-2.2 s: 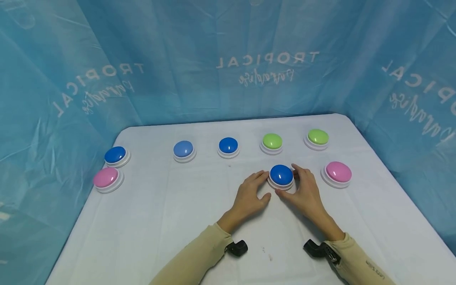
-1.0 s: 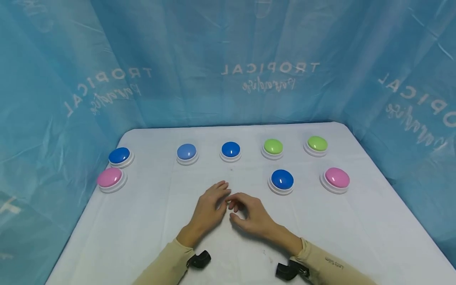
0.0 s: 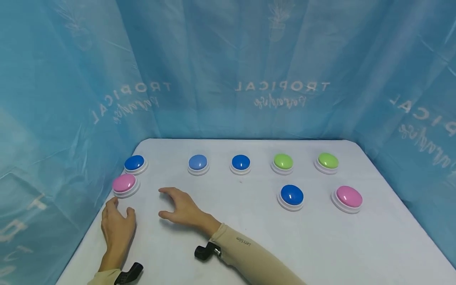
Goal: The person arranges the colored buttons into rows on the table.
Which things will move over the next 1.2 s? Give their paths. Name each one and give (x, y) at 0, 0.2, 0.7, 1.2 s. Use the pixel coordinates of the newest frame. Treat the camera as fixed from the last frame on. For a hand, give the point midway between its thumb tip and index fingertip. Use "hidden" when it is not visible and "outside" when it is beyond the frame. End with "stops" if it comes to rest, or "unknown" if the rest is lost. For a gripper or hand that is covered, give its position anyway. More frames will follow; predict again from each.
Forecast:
pink button with white base: (125, 184) (125, 184) (128, 186) (149, 191)
left hand: (122, 204) (116, 198) (115, 196) (139, 198)
right hand: (161, 201) (149, 198) (140, 197) (161, 204)

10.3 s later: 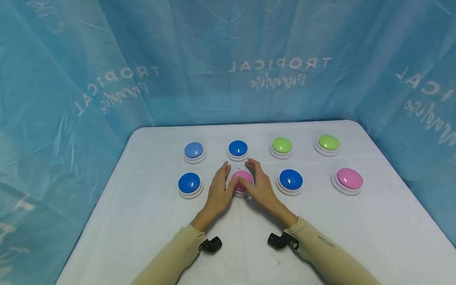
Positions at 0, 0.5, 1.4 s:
left hand: (233, 171) (233, 162) (280, 171)
right hand: (244, 170) (242, 168) (300, 153)

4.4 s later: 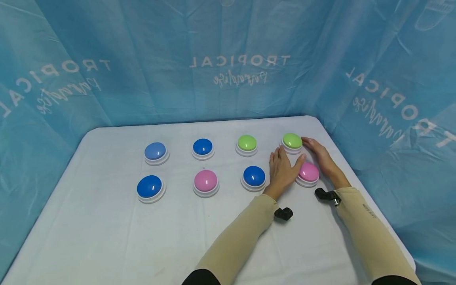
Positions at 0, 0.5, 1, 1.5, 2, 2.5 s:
left hand: (293, 149) (296, 164) (300, 181) (294, 195) (243, 196) (247, 190)
right hand: (308, 138) (314, 150) (312, 174) (309, 169) (263, 181) (263, 178)

